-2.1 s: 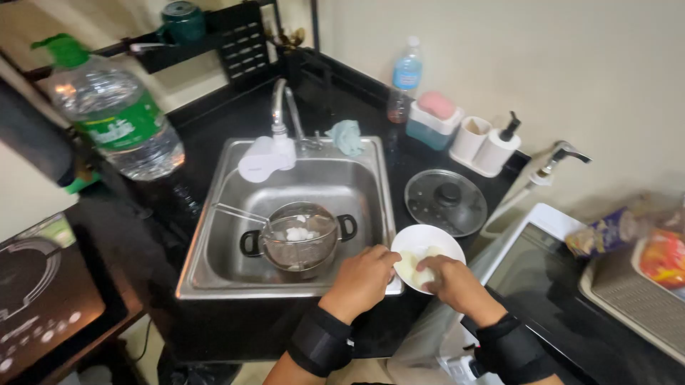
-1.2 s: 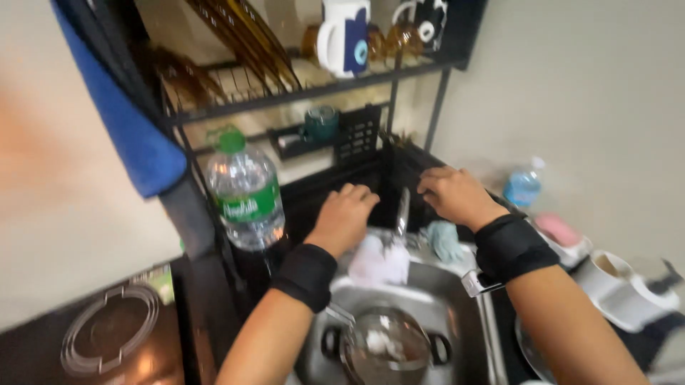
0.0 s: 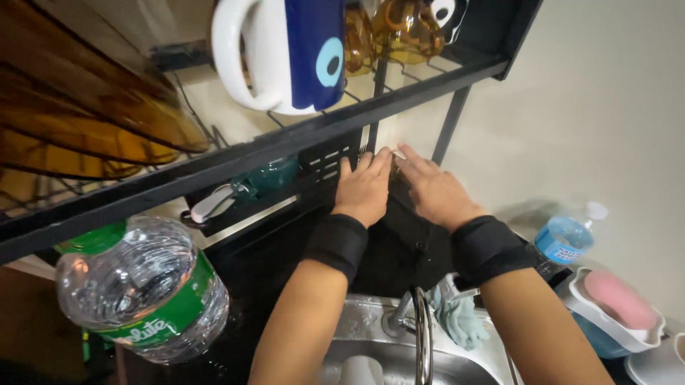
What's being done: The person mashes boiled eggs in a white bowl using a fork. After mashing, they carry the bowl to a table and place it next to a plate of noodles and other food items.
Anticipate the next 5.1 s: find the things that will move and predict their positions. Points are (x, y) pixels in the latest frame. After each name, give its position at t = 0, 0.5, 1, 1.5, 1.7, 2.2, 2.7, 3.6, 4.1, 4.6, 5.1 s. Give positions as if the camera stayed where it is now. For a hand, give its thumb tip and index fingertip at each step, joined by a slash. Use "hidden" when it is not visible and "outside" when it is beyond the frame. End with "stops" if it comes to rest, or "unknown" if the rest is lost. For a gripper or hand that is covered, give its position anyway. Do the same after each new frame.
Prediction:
gold fork: hidden (432, 205) outside outside outside outside outside outside outside outside outside
left hand: (381, 184)/(386, 153) (397, 257)/(421, 211) outside outside outside outside outside outside outside outside outside
right hand: (415, 197)/(396, 159) (432, 214)/(441, 190) outside outside outside outside outside outside outside stops

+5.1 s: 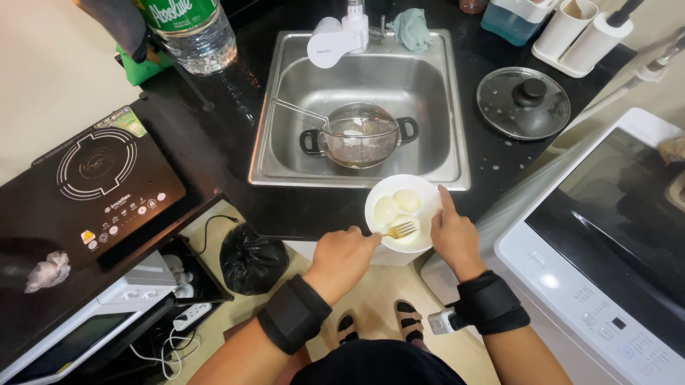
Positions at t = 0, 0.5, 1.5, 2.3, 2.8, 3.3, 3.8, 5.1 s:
gold fork: (385, 233) (384, 235) (382, 236) (378, 230) (372, 231) (377, 237) (387, 230) (386, 238)
left hand: (366, 248)/(377, 236) (365, 250)/(372, 244) (371, 247)/(367, 250) (362, 239)/(364, 240) (356, 234)/(355, 236) (361, 238)/(357, 243) (371, 236)/(378, 234) (376, 244)/(376, 244)

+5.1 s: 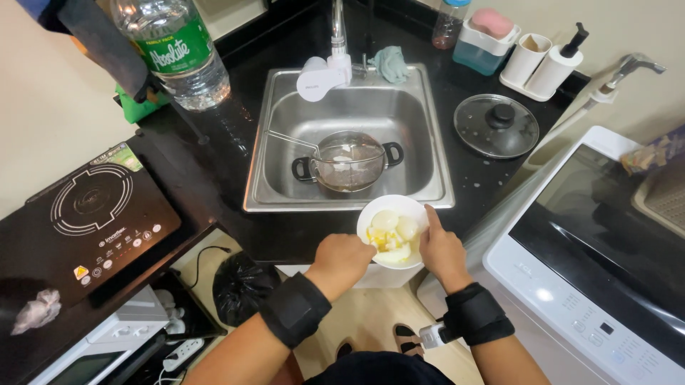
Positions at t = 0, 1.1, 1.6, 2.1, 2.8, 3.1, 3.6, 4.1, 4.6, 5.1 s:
gold fork: (377, 249) (374, 249) (381, 245) (377, 248) (382, 253) (382, 255) (370, 249) (372, 245) (378, 228) (374, 218)
left hand: (368, 256)/(368, 256) (358, 255)/(366, 254) (363, 249)/(376, 245) (364, 252)/(370, 251) (369, 262)/(374, 259) (372, 265)/(370, 266) (354, 256)/(358, 256) (364, 250)/(365, 250) (362, 222)/(355, 223) (358, 215)/(355, 220)

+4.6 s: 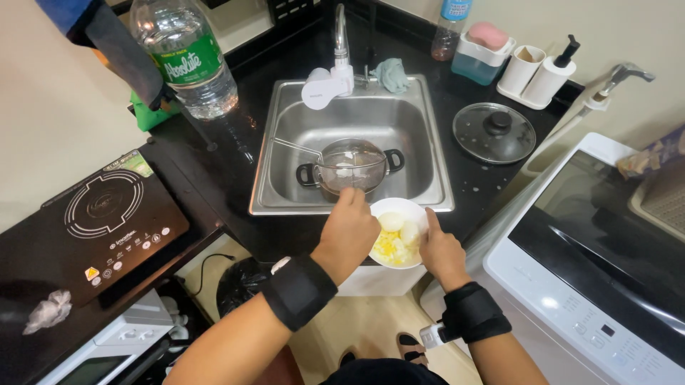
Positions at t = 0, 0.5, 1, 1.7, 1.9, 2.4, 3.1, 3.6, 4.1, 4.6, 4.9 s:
gold fork: (379, 232) (375, 222) (370, 236) (362, 245) (360, 248) (363, 244) (364, 245) (362, 240) (373, 248) (373, 249) (375, 233)
left hand: (364, 226)/(356, 226) (360, 219)/(356, 223) (354, 235)/(359, 241) (353, 247)/(355, 236) (343, 250)/(343, 248) (344, 247)/(357, 240) (332, 242)/(353, 240) (341, 238)/(354, 237) (352, 248)/(367, 246) (354, 254)/(363, 255) (354, 239)/(365, 235)
right hand: (425, 233)/(430, 208) (425, 233)/(430, 206) (425, 233)/(430, 206) (423, 228)/(425, 202) (424, 227)/(436, 202) (422, 218)/(422, 198) (424, 220)/(422, 204) (425, 230)/(427, 211) (426, 231)/(425, 214) stops

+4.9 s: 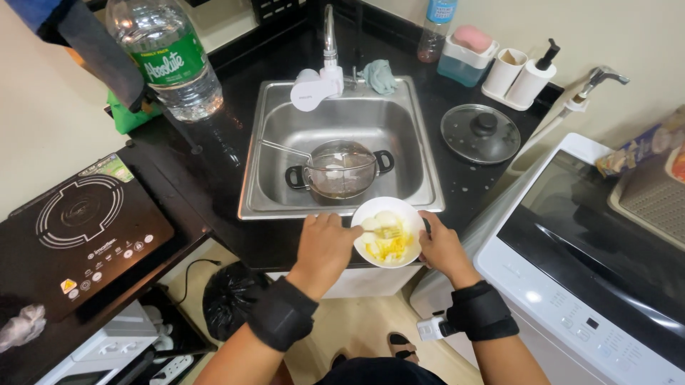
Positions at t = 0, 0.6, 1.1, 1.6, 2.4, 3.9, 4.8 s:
left hand: (348, 237)/(359, 233) (342, 245)/(357, 236) (346, 245)/(359, 232) (349, 247)/(360, 233) (344, 250)/(357, 242) stops

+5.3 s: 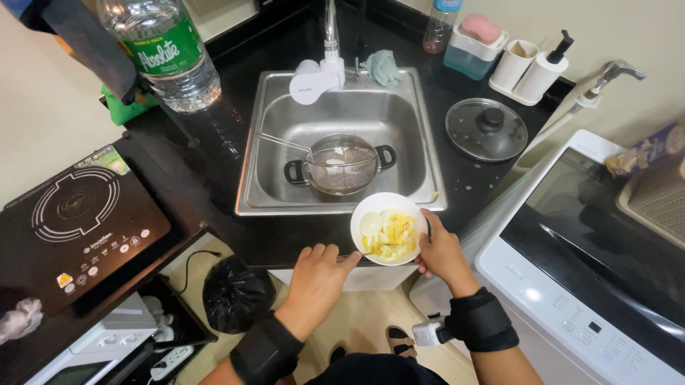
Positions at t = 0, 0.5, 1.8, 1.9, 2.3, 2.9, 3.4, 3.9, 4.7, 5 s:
white bowl of boiled eggs: (389, 228) (391, 231) (393, 229) (393, 228) (393, 229) (394, 229) (395, 230) (394, 229) (403, 222) (404, 218)
gold fork: (364, 255) (367, 249) (378, 247) (377, 246) (372, 245) (378, 245) (372, 238) (369, 241) (367, 231) (375, 230)
left hand: (340, 269)/(357, 254) (350, 260)/(360, 251) (357, 254)/(370, 249) (355, 256)/(367, 252) (355, 252)/(361, 251) (361, 256)/(367, 253) (354, 250)/(360, 245) (352, 256)/(358, 251) (349, 256)/(359, 234) (358, 257)/(366, 234)
right hand: (422, 235)/(422, 210) (424, 239)/(424, 214) (426, 238)/(426, 213) (426, 238)/(426, 213) (427, 238)/(426, 214) (427, 239)/(427, 213) (426, 238)/(427, 214) (427, 237)/(425, 213) (429, 258)/(429, 233) (436, 247)/(432, 232)

